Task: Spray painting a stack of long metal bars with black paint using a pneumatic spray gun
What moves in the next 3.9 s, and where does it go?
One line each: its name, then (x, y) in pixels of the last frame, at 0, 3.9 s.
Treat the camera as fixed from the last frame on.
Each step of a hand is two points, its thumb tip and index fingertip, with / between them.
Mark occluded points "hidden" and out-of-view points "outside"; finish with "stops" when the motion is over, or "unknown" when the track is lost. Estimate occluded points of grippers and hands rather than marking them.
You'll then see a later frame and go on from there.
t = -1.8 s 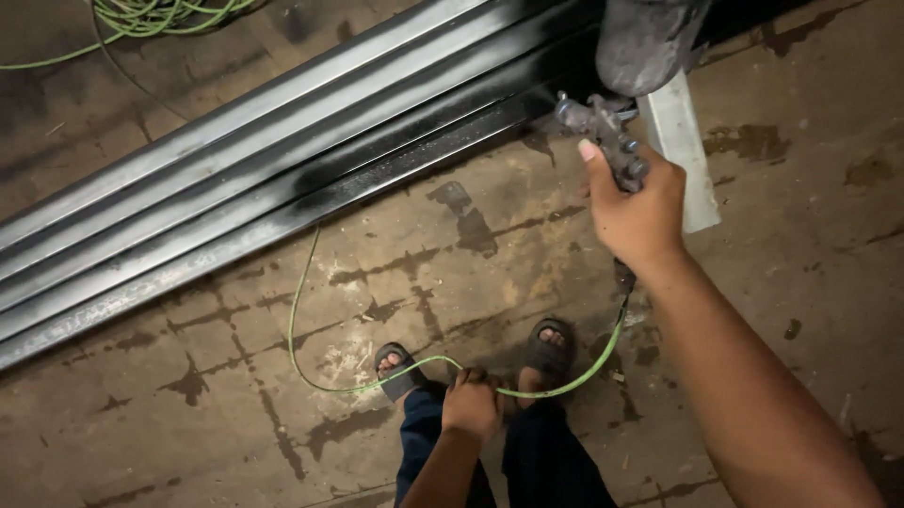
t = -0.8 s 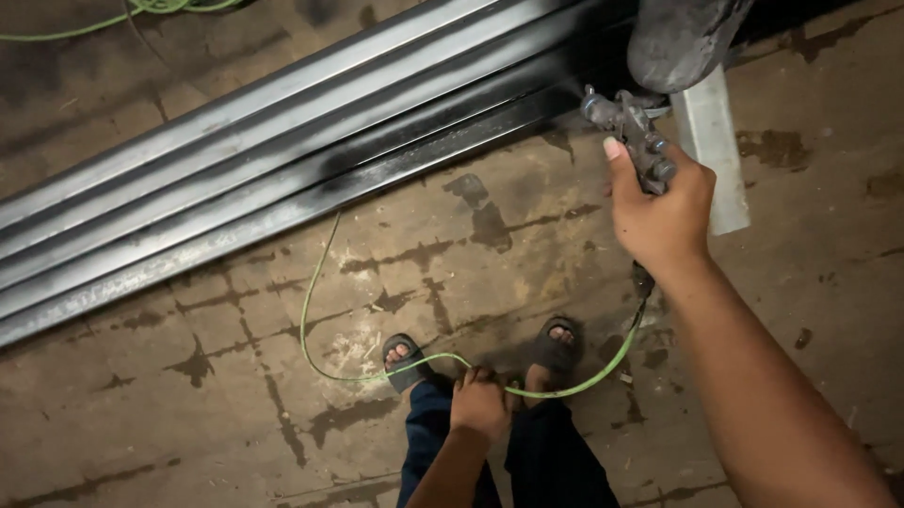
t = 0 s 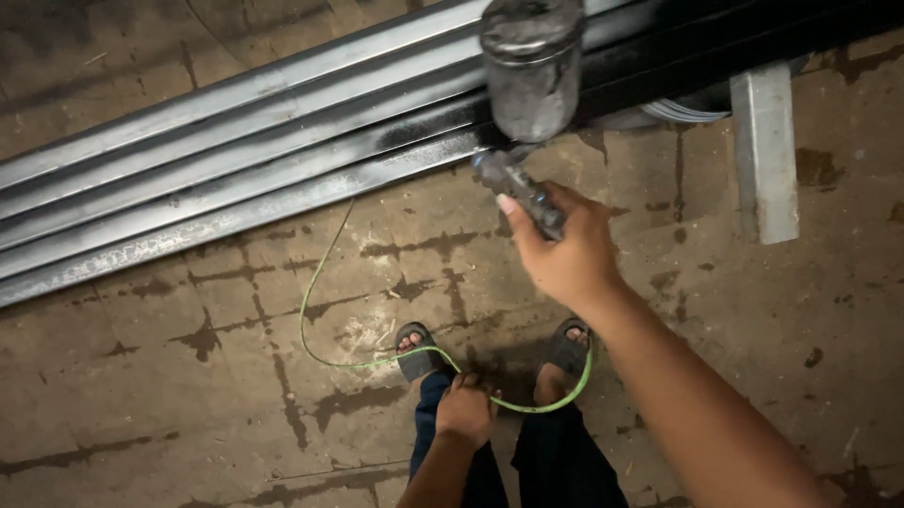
paint spray gun with cup: (523, 175) (488, 153)
right hand: (507, 207)/(520, 222) (482, 177)/(492, 200)

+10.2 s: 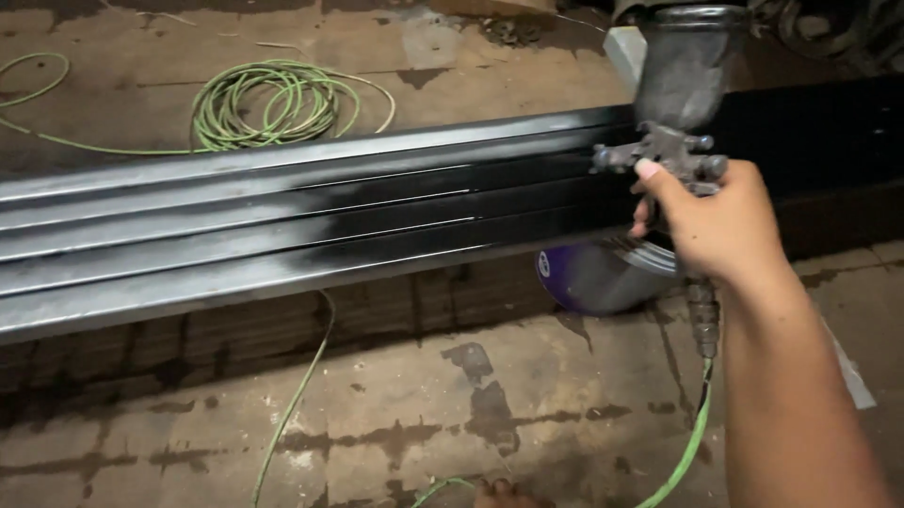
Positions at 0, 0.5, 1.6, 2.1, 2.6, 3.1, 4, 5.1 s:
paint spray gun with cup: (670, 150) (763, 145) (500, 153) (417, 162) (486, 144) (618, 130) (792, 105) (578, 133)
green air hose: hidden (467, 487) hidden hidden (432, 496) (443, 484) (540, 494) (446, 472)
right hand: (644, 166)/(641, 195) (731, 161)/(720, 186) (486, 176)/(500, 215) (400, 187)/(414, 237) (469, 164)/(483, 213) (595, 142)/(595, 186) (756, 119)/(747, 148) (553, 150)/(563, 197)

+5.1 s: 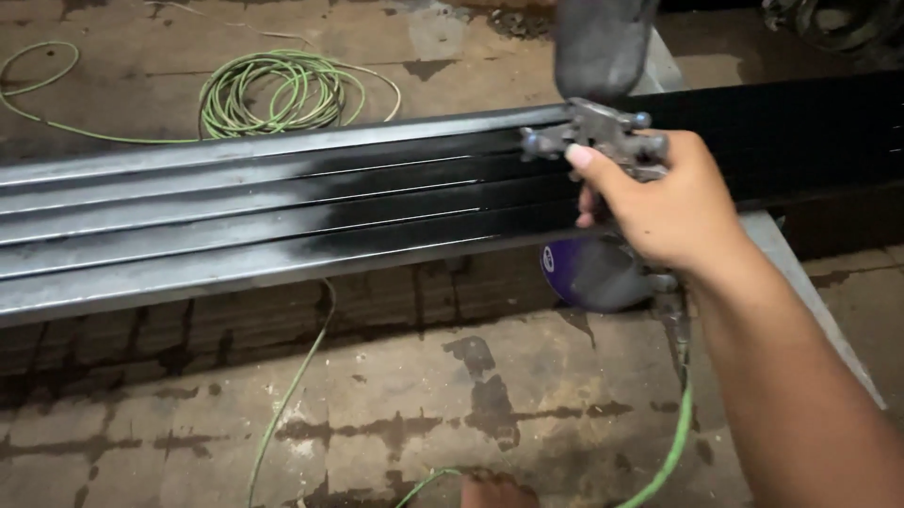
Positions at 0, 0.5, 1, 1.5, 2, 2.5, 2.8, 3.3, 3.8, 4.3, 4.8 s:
paint spray gun with cup: (602, 133) (474, 142) (459, 128) (417, 128) (489, 119) (597, 115) (660, 110) (739, 101) (749, 102) (663, 116) (537, 123)
green air hose: (455, 471) (449, 479) (443, 487) (440, 491) (442, 491) (453, 483) (457, 476) (468, 482) stops
right hand: (574, 150)/(584, 198) (455, 164)/(473, 211) (440, 155)/(451, 139) (400, 145)/(384, 99) (470, 132)/(464, 82) (576, 126)/(574, 78) (635, 120)/(640, 75) (713, 109)/(722, 65) (725, 112)/(733, 64) (638, 128)/(642, 76) (510, 141)/(506, 78)

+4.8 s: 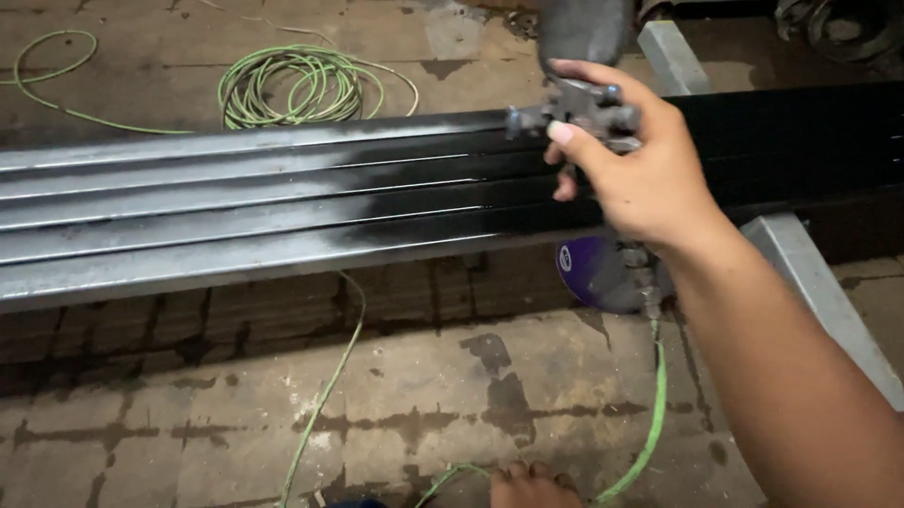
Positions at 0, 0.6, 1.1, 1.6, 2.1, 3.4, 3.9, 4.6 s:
paint spray gun with cup: (582, 110) (459, 98) (501, 107) (595, 109) (683, 107) (801, 127) (669, 145) (517, 253)
green air hose: (483, 471) (475, 482) (482, 486) (484, 479) (502, 466) (519, 450) (517, 456) hidden
left hand: outside/(554, 499) (569, 491)/(550, 504) (583, 493)/(561, 492) outside/(552, 492) outside/(541, 492) outside/(536, 500) outside/(565, 501) unknown
right hand: (555, 127)/(553, 65) (433, 120)/(423, 52) (482, 131)/(471, 70) (568, 127)/(566, 69) (655, 121)/(663, 64) (771, 135)/(781, 82) (642, 164)/(640, 102) (504, 296)/(498, 228)

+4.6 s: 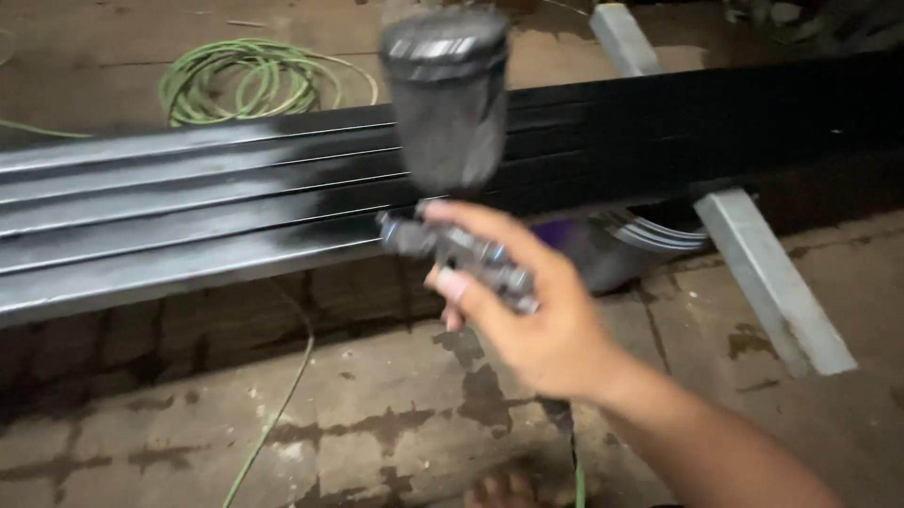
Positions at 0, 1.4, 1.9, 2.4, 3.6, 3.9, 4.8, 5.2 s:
paint spray gun with cup: (452, 237) (842, 175) (742, 123) (662, 107) (763, 52) (657, 77) (498, 96) (695, 73)
green air hose: hidden (513, 475) (492, 450) (475, 458) outside outside outside outside
right hand: (441, 283)/(431, 213) (813, 183)/(859, 137) (714, 132)/(725, 82) (636, 123)/(642, 69) (741, 74)/(758, 39) (639, 106)/(644, 77) (485, 137)/(491, 101) (669, 95)/(672, 69)

